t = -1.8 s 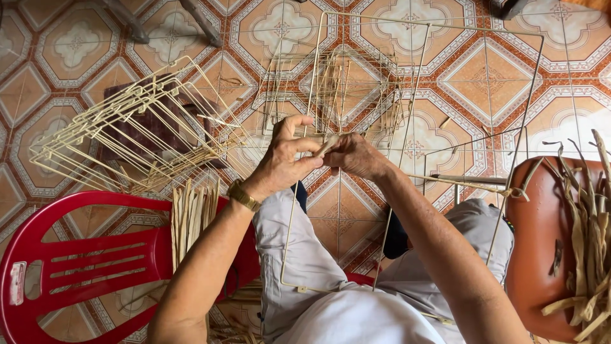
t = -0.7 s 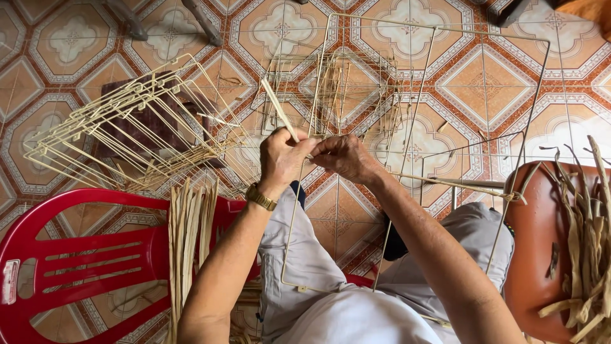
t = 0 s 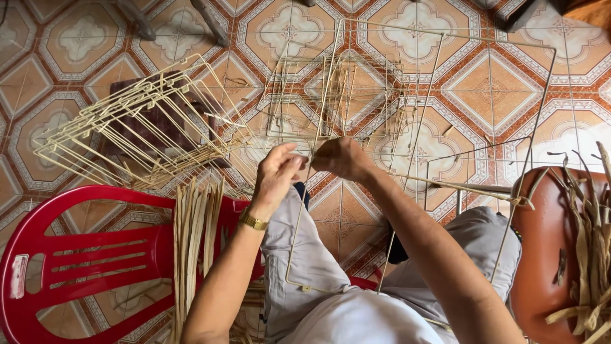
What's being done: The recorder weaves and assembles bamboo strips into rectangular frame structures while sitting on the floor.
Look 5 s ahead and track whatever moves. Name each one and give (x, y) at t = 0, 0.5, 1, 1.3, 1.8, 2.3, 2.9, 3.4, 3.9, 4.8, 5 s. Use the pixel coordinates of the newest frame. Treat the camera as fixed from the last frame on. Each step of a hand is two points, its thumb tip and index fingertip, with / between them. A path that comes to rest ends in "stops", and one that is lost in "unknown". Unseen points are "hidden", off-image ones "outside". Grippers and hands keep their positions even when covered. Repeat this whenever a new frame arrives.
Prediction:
rectangular cream wire frame: (411, 167) (407, 167) (406, 170) (403, 169) (401, 169) (402, 170) (405, 171) (407, 170) (404, 174) (394, 171) (394, 172)
pale dried fiber strip: (307, 162) (315, 147) (294, 146) (307, 135) (309, 138) (310, 135) (313, 169) (309, 173) (313, 187) (303, 196) (307, 194)
left hand: (298, 159)/(297, 145) (306, 134)/(320, 142) (266, 151)/(266, 150) (307, 136)/(310, 136) (310, 145)/(309, 143) (309, 144)/(306, 153) (323, 214)/(303, 183) (310, 179)/(320, 184) (320, 198)/(322, 205) (278, 226)/(273, 212) (230, 266)/(222, 257)
right hand: (313, 163)/(317, 167) (316, 159)/(315, 156) (314, 150)/(315, 156) (317, 154)/(317, 159) (315, 158)/(315, 158) (316, 162)/(316, 158) (320, 167)/(318, 163) (311, 167)/(309, 152) (315, 176)/(316, 163) (305, 202)/(300, 189) (311, 201)/(303, 188)

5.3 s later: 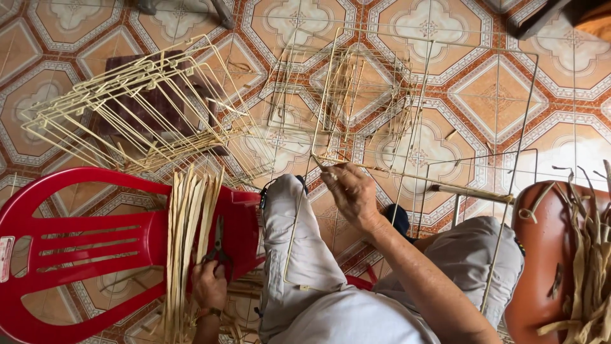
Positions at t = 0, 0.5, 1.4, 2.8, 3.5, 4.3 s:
rectangular cream wire frame: (404, 172) (407, 172) (407, 173) (398, 180) (400, 214) (390, 232)
pale dried fiber strip: (323, 167) (337, 152) (336, 144) hidden hidden hidden
dark metal scissors: (218, 249) (225, 254) (300, 200) (223, 258) (228, 254) (228, 254)
left hand: (223, 266)/(216, 262) (229, 262)/(226, 257) (305, 209)/(322, 208) (232, 270)/(216, 259) (353, 237)/(339, 237) (387, 256)/(396, 261)
right hand: (325, 176)/(322, 170) (345, 152)/(343, 161) (341, 140)/(342, 151) (402, 316)/(409, 317) (409, 211)/(439, 228) (389, 233)/(378, 237)

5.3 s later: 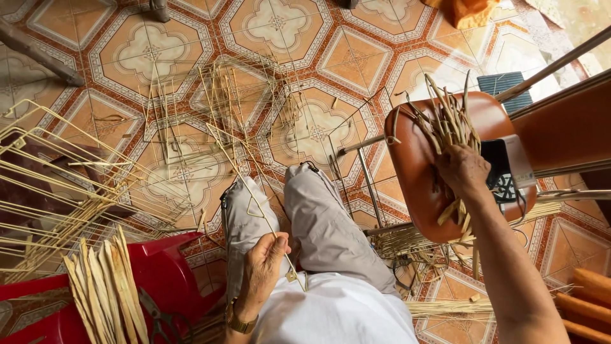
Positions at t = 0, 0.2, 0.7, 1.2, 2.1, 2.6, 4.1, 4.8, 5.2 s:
dark metal scissors: (158, 318) (158, 318) (158, 318) (158, 318) (158, 318) (158, 318) (161, 323) (190, 289) (264, 229)
wide tan fiber strip: (458, 148) (463, 146) (472, 131) (330, 168) (249, 183) (276, 190) (288, 207) (278, 203) (264, 200)
left hand: (281, 238)/(287, 235) (260, 232)/(255, 223) (330, 208)/(327, 196) (325, 158)/(329, 161) (196, 128)/(213, 132) (201, 202)/(234, 197) (181, 325)/(170, 326) (203, 296)/(193, 292) (280, 250)/(257, 223)
right hand: (441, 156)/(444, 156) (455, 148)/(454, 145) (473, 119)/(474, 120) (338, 185)/(331, 184) (284, 216)/(278, 223) (296, 211)/(287, 217) (305, 173)/(307, 172) (302, 178)/(300, 177) (289, 184)/(288, 180)

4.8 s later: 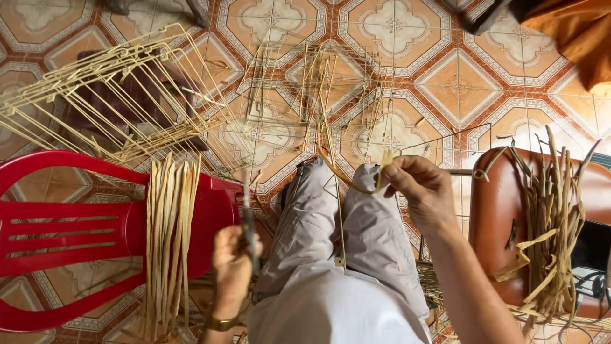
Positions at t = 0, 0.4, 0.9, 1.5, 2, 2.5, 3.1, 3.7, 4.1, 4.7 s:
dark metal scissors: (248, 227) (344, 201) (319, 205) (201, 247) stops
wide tan fiber strip: (358, 186) (348, 178) (350, 184) (414, 182) (333, 208) (287, 195) (317, 180) (306, 174) (316, 223) (339, 213)
left hand: (255, 239)/(248, 231) (345, 227)/(334, 195) (323, 223)/(323, 216) (207, 264)/(196, 254) (311, 201)/(316, 188) (296, 186)/(297, 187) (320, 179)/(324, 179) (313, 173)/(305, 174) (348, 227)/(346, 222) (335, 194)/(340, 191)
right hand: (391, 173)/(388, 172) (377, 173)/(376, 171) (377, 172)/(374, 172) (444, 167)/(448, 149) (347, 190)/(346, 178) (348, 178)/(341, 171) (356, 173)/(343, 173) (339, 177)/(337, 179) (343, 179)/(341, 179) (341, 187)/(342, 180)

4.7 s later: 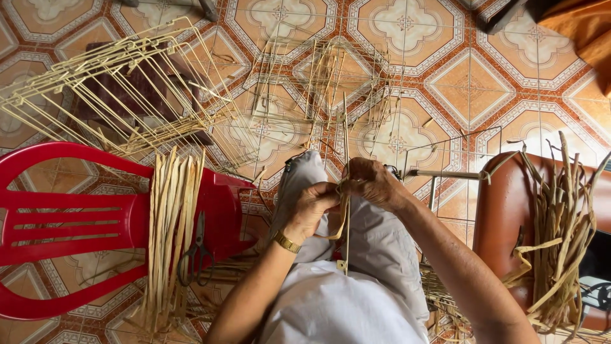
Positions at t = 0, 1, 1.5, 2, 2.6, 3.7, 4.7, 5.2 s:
rectangular cream wire frame: (347, 186) (360, 187) (361, 186) (361, 182) (372, 182) (372, 173) (376, 181) (378, 178)
wide tan fiber strip: (342, 215) (347, 212) (348, 205) (346, 182) (348, 158) (349, 127) (369, 133) (376, 144)
left hand: (338, 195)/(343, 192) (351, 189)/(355, 188) (358, 179)/(350, 172) (338, 164)/(340, 163) (362, 161)/(367, 167) (360, 158)/(364, 161) (361, 159)/(351, 142) (367, 173)/(359, 151)
right hand: (344, 189)/(346, 181) (358, 175)/(356, 185) (359, 173)/(358, 182) (364, 176)/(360, 178) (379, 162)/(378, 174) (375, 168)/(376, 157) (382, 173)/(377, 166) (375, 179)/(379, 168)

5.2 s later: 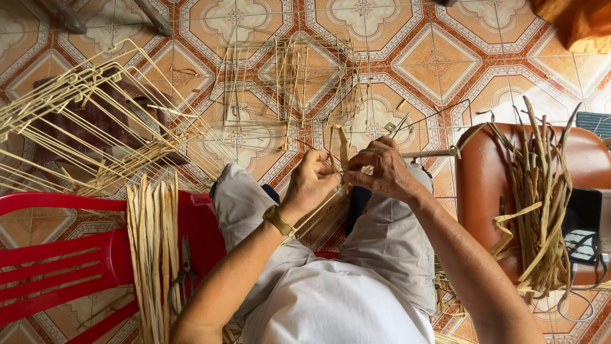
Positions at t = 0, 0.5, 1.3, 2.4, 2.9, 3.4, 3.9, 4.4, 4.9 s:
rectangular cream wire frame: (349, 177) (351, 178) (349, 183) (357, 180) (347, 174) (333, 166) (333, 159) stops
wide tan fiber strip: (342, 143) (338, 143) (312, 180) (319, 162) (296, 132) (295, 157) (308, 189) (316, 136) (323, 152)
left hand: (337, 174)/(326, 154) (340, 183)/(342, 175) (294, 181)/(292, 188) (325, 161)/(322, 164) (334, 144)/(318, 150) (259, 163)/(257, 171) (305, 209)/(309, 206) (322, 160)/(314, 161) (327, 165)/(323, 170)
right hand: (346, 178)/(349, 167) (350, 180)/(349, 171) (353, 183)/(350, 177) (356, 180)/(356, 178) (341, 174)/(337, 170) (336, 160)/(331, 157) stops

